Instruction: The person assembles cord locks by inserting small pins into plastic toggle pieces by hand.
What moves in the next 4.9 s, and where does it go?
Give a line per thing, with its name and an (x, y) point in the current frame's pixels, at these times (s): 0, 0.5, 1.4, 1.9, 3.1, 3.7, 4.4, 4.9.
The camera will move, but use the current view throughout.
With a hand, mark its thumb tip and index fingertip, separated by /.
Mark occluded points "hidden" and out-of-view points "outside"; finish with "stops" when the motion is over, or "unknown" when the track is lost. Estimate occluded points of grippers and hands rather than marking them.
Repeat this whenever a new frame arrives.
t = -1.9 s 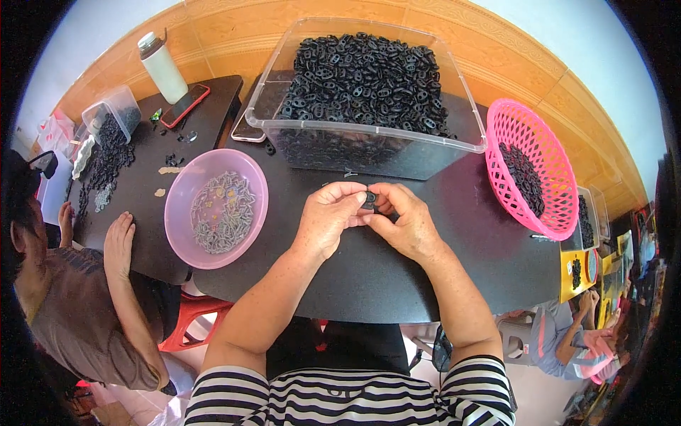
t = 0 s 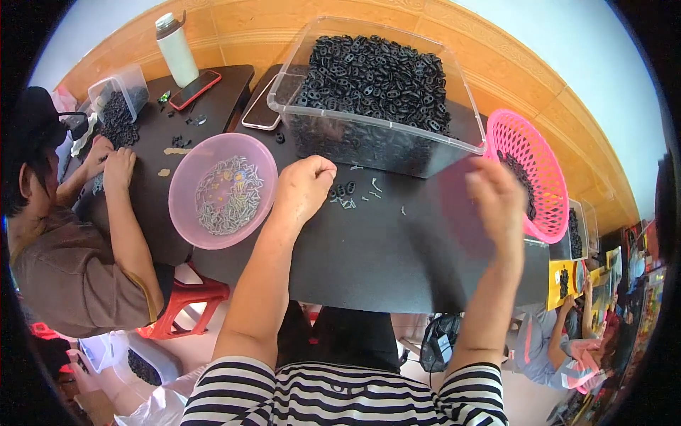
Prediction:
handful of black toggle pieces: hidden hidden hidden (369, 76) (390, 208) stops
left hand: (330, 173)/(330, 171) (332, 178)/(339, 170) (386, 125)/(378, 116) (400, 64)/(392, 67) (368, 192)/(370, 184) (389, 206)/(389, 197) (378, 177)/(383, 179) (388, 195)/(385, 200)
right hand: (474, 179)/(476, 164) (405, 196)/(403, 187) (397, 188)/(395, 182) (399, 187)/(397, 182) (405, 190)/(403, 184) (409, 211)/(410, 204) (406, 208)/(408, 202) (399, 198)/(403, 195)

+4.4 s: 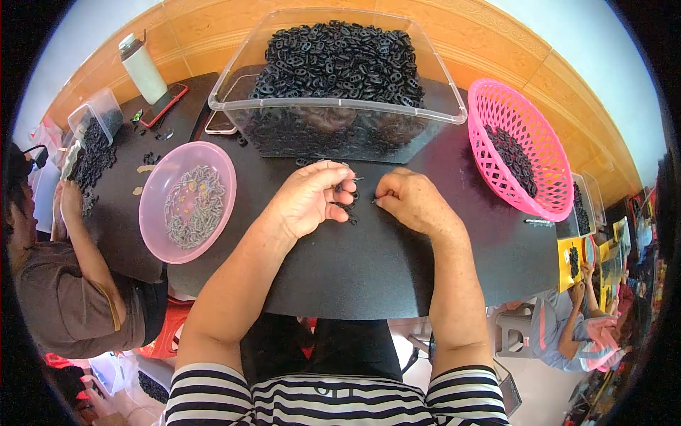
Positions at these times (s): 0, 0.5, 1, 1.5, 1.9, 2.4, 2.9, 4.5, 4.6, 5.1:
left hand: (343, 168)/(351, 170) (359, 188)/(357, 194) (355, 184)/(354, 189) (351, 181)/(352, 187) (352, 183)/(349, 190) (354, 186)/(355, 188) (352, 183)/(350, 184) (349, 175)/(350, 180) stops
right hand: (384, 200)/(386, 193) (371, 189)/(376, 186) (369, 182)/(369, 189) (365, 186)/(368, 187) (365, 189)/(368, 190) (369, 182)/(369, 187) (368, 185)/(371, 189) (369, 178)/(362, 189) stops

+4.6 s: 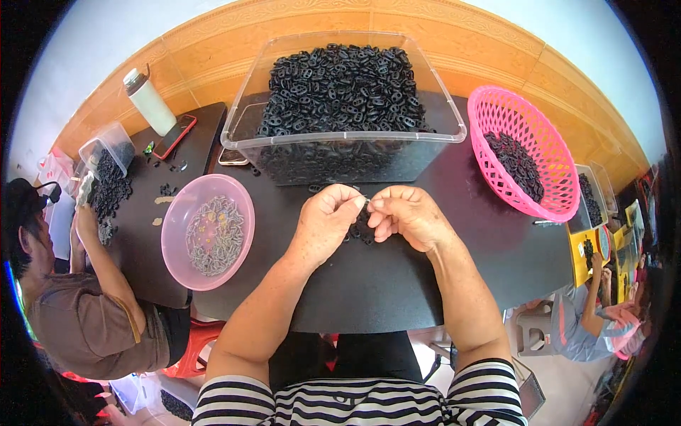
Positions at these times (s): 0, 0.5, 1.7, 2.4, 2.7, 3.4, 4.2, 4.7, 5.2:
left hand: (360, 198)/(360, 203) (359, 197)/(358, 205) (360, 200)/(361, 209) (362, 205)/(358, 207) (358, 203)/(360, 209) (362, 207)/(359, 205) (353, 199)/(349, 198) (368, 209)/(365, 208) (374, 204)/(374, 202)
right hand: (378, 199)/(373, 208) (374, 202)/(375, 207) (372, 200)/(369, 205) (376, 200)/(376, 206) (374, 199)/(376, 201) (374, 201)/(374, 203) (390, 196)/(392, 197) (316, 205)/(316, 205) (302, 196)/(295, 194)

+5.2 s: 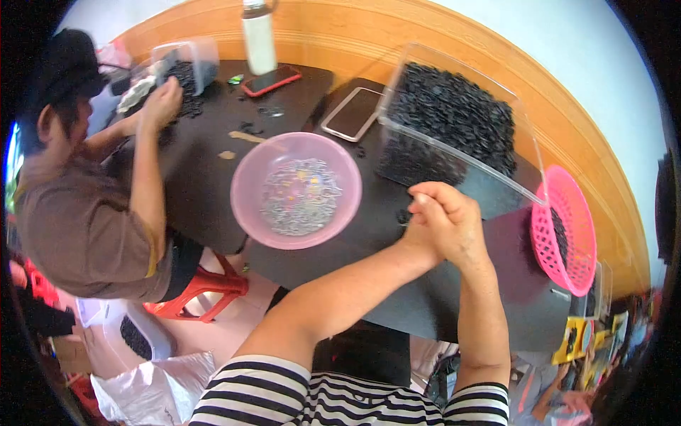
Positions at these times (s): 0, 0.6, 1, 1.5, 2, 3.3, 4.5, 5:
black oval toggle piece: hidden (440, 203) (448, 215) (451, 221) (458, 229) stops
left hand: (454, 224)/(453, 222) (443, 207)/(444, 202) (451, 213)/(457, 209) (452, 218)/(456, 214) (455, 225)/(456, 220) unknown
right hand: (422, 194)/(413, 189) (457, 226)/(457, 218) (470, 221)/(466, 215) (470, 225)/(466, 220) (466, 231)/(465, 224) (464, 234)/(464, 228) (463, 233)/(464, 227) (463, 231)/(461, 222)

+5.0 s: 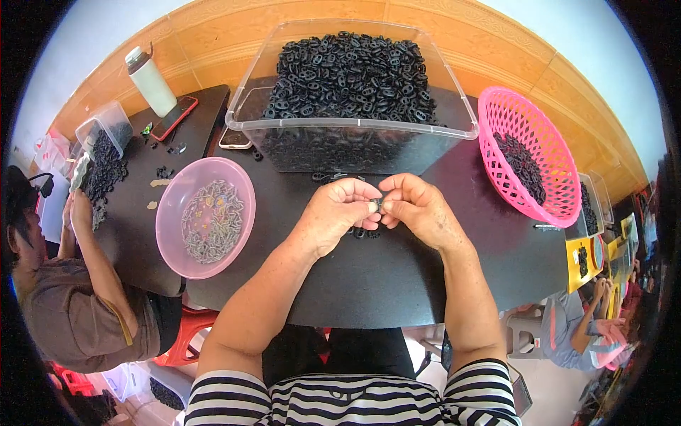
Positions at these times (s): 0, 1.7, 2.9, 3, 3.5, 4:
black oval toggle piece: (379, 204) (333, 189) (354, 206) (356, 207) (362, 209) (364, 208)
black oval toggle piece: hidden (381, 209) (383, 197) (383, 200) (373, 196) (367, 197)
small metal pin: (379, 203) (334, 182) (356, 202) (358, 202) hidden hidden
left hand: (376, 205)/(378, 197) (326, 186)/(326, 182) (343, 201)/(346, 197) (345, 202)/(348, 198) (356, 206)/(355, 199) (357, 205)/(354, 191)

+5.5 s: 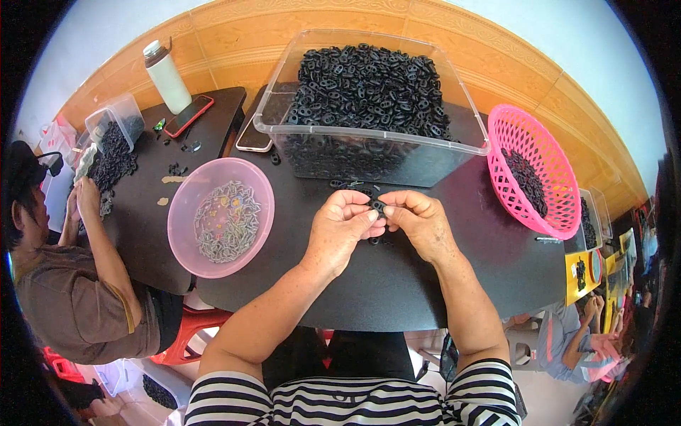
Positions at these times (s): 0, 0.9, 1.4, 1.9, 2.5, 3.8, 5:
right hand: (387, 209)/(380, 202) (374, 223)/(377, 200) (375, 225)/(380, 205) (384, 221)/(389, 206) (433, 199)/(432, 191) (389, 218)/(390, 216) (409, 203)/(407, 195)

